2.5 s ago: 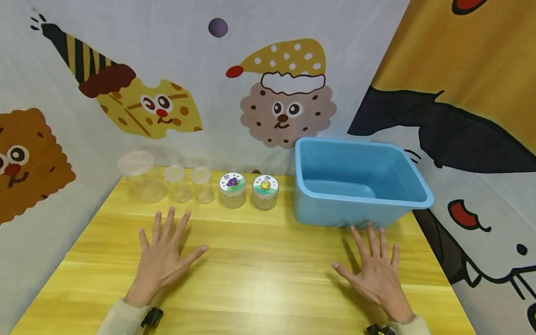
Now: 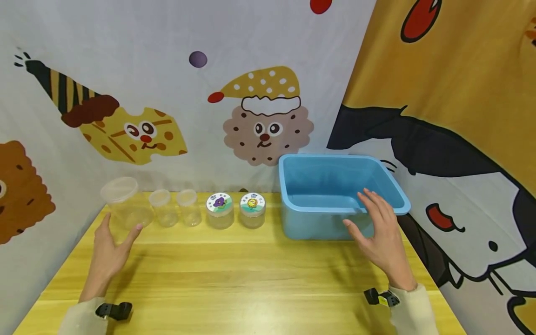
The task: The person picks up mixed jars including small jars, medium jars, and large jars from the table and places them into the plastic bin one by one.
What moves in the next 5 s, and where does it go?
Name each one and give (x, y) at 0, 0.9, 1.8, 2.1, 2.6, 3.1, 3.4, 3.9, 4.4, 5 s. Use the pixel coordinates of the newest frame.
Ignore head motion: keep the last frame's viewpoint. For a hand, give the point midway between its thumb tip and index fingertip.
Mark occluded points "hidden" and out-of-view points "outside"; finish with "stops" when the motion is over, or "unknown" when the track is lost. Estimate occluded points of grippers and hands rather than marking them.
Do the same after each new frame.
large clear plastic jar with lid: (127, 203) (127, 203) (128, 202) (128, 203) (120, 201) (114, 193) (114, 189) (123, 178) (133, 169) (158, 165)
left hand: (120, 221) (116, 204) (121, 203) (121, 203) (114, 202) (109, 196) (109, 191) (117, 182) (129, 173) (154, 169)

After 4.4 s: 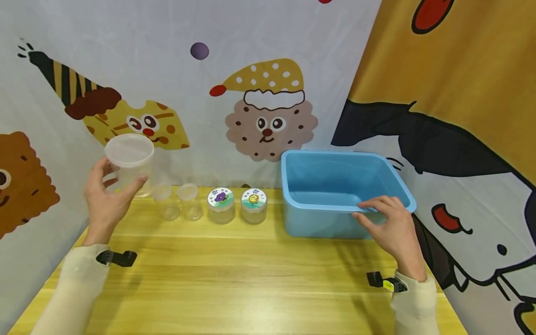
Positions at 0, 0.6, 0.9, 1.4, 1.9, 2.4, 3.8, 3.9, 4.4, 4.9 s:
large clear plastic jar with lid: (133, 163) (158, 159) (166, 159) (180, 161) (190, 160) (202, 161) (241, 158) (243, 158) (257, 154) (277, 150)
left hand: (130, 167) (154, 163) (163, 162) (177, 163) (188, 163) (200, 163) (239, 160) (242, 160) (257, 156) (277, 152)

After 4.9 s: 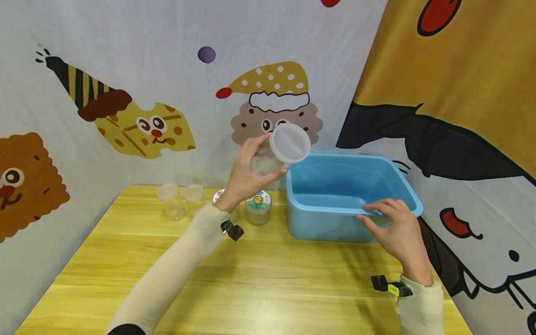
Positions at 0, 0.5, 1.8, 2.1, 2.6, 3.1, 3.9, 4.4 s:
large clear plastic jar with lid: (281, 152) (296, 151) (314, 189) stops
left hand: (281, 154) (295, 153) (307, 166) (299, 163) (277, 151) (247, 144) (213, 148) (193, 155)

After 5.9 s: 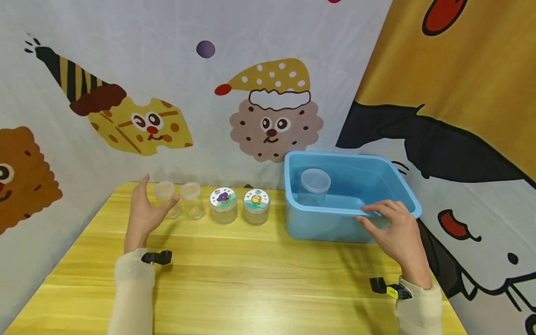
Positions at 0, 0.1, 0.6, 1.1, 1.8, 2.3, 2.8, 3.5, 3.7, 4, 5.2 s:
small clear plastic jar with lid: (169, 200) (169, 200) (168, 200) (169, 200) (168, 197) (165, 188) (163, 181) (181, 177) (191, 179) (199, 180) (242, 175)
left hand: (161, 186) (162, 187) (162, 190) (166, 192) (167, 188) (165, 180) (164, 173) (184, 172) (194, 174) (204, 175) (250, 173)

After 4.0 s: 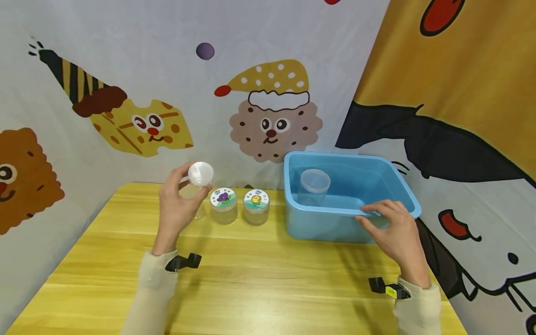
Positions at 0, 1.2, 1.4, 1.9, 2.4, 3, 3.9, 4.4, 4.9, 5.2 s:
small clear plastic jar with lid: (198, 179) (241, 174) (246, 173) (259, 171) (278, 171) (301, 176) (317, 197) hidden hidden hidden
left hand: (204, 175) (249, 173) (254, 172) (266, 169) (285, 168) (307, 175) (314, 181) (299, 175) (280, 165) (266, 159)

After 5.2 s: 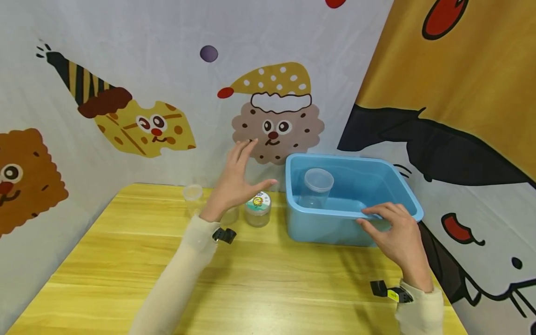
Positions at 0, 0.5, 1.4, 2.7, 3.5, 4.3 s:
left hand: (268, 161) (244, 164) (203, 169) (195, 187) (198, 193) (200, 185)

